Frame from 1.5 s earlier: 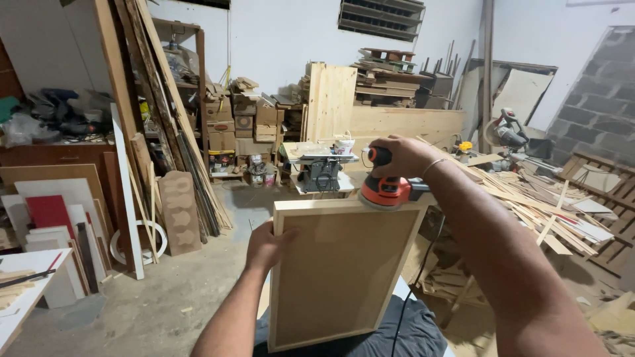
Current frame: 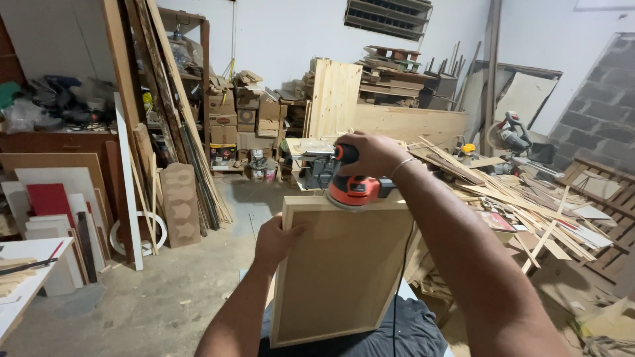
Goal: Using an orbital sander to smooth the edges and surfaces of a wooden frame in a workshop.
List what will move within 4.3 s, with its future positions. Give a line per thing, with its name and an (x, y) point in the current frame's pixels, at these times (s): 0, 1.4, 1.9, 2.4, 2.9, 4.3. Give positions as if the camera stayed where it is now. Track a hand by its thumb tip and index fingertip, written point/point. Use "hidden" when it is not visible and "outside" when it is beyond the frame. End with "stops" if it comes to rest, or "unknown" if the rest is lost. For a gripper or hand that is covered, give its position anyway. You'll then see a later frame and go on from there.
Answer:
orange and black orbital sander: (352, 184) (356, 184) (395, 184) (418, 182) (397, 185) (320, 187)
right hand: (339, 175)/(335, 143) (345, 177)/(341, 143) (383, 176)/(382, 145) (407, 173)/(407, 146) (385, 176)/(382, 146) (308, 180)/(301, 145)

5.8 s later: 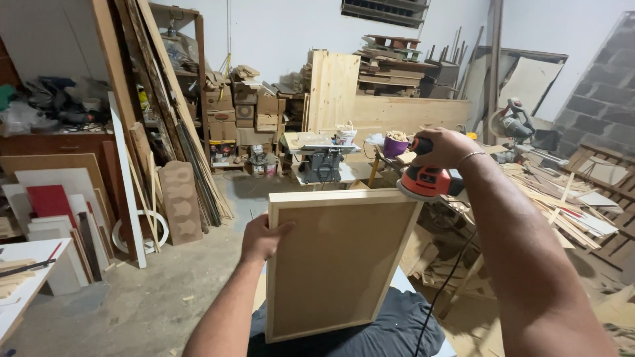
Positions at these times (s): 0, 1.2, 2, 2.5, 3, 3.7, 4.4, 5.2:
orange and black orbital sander: (426, 177) (381, 178) (342, 181) (299, 184) (291, 183) (339, 177) (401, 175) (364, 179)
right hand: (412, 165)/(414, 138) (369, 169)/(367, 138) (328, 174)/(324, 139) (285, 176)/(279, 139) (274, 176)/(269, 137) (327, 169)/(322, 135) (390, 167)/(389, 137) (353, 170)/(348, 137)

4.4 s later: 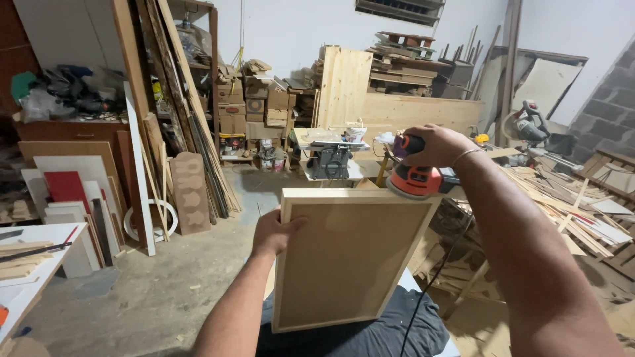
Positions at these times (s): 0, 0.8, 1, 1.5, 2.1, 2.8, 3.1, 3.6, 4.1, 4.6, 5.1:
orange and black orbital sander: (415, 175) (378, 177) (361, 178) (307, 180) (323, 178) (383, 173) (411, 173) (421, 173) (389, 175) (348, 174) (299, 175)
right hand: (404, 166)/(404, 136) (367, 168)/(362, 135) (349, 170)/(343, 135) (293, 172)/(285, 134) (311, 168)/(307, 133) (370, 166)/(368, 133) (398, 164)/(399, 136) (408, 164)/(410, 135) (376, 166)/(375, 134) (336, 168)/(331, 134) (284, 168)/(278, 130)

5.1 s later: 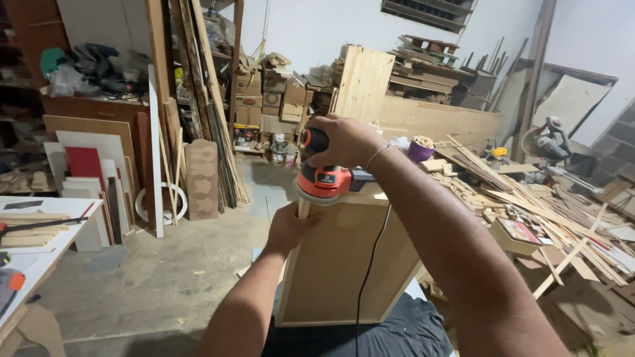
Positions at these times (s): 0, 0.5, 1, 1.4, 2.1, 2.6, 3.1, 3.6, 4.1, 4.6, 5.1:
orange and black orbital sander: (323, 176) (344, 176) (377, 177) (413, 180) (460, 185) (441, 183) (425, 183) (415, 182) (404, 181) (372, 176) (329, 173)
right hand: (310, 167)/(307, 128) (333, 168)/(330, 131) (365, 168)/(365, 133) (402, 171)/(402, 138) (448, 172)/(451, 145) (430, 173)/(431, 142) (413, 173)/(415, 143) (405, 171)/(405, 140) (393, 169)/(392, 137) (361, 166)/(361, 132) (316, 162)/(313, 126)

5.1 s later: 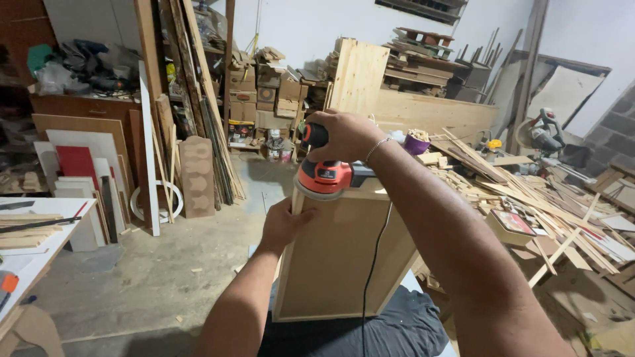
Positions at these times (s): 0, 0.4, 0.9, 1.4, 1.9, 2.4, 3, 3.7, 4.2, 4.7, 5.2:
orange and black orbital sander: (323, 171) (317, 171) (347, 171) (376, 171) (424, 173) (453, 175) (427, 173) (382, 170) (339, 167) (312, 164) (313, 166)
right hand: (310, 160)/(307, 123) (302, 160)/(299, 122) (334, 161)/(332, 125) (365, 162)/(363, 127) (411, 164)/(415, 135) (440, 163)/(446, 138) (416, 162)/(419, 133) (370, 159)/(372, 127) (327, 156)/(325, 123) (298, 153)/(296, 116) (299, 152)/(297, 118)

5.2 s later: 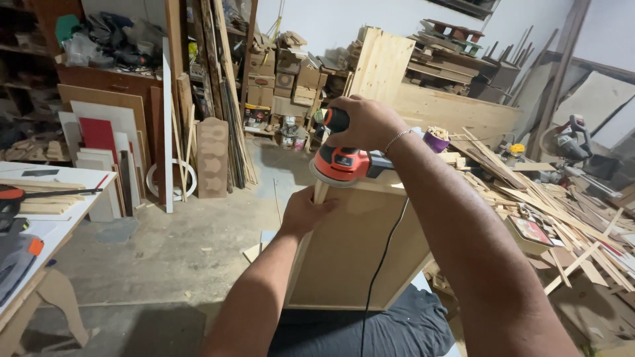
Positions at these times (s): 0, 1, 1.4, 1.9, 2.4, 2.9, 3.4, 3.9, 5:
orange and black orbital sander: (341, 158) (347, 159) (362, 163) (402, 168) (452, 175) (484, 181) (489, 183) (491, 183) (417, 171)
wooden frame with backing panel: (361, 244) (362, 245) (364, 246) (364, 249) (369, 251) (370, 247) (374, 249) (375, 249) (388, 251)
left hand: (338, 202)/(328, 201) (339, 203)/(327, 205) (339, 205)/(328, 201) (338, 206)/(321, 210) (342, 204)/(324, 208) (334, 203)/(321, 204) (331, 202)/(324, 202) (334, 203)/(324, 199) (345, 180)/(342, 170)
right hand: (329, 143)/(329, 108) (335, 147)/(334, 111) (354, 150)/(352, 113) (392, 157)/(395, 123) (443, 164)/(446, 132) (476, 171)/(478, 137) (480, 172)/(481, 138) (483, 172)/(483, 139) (407, 157)/(404, 124)

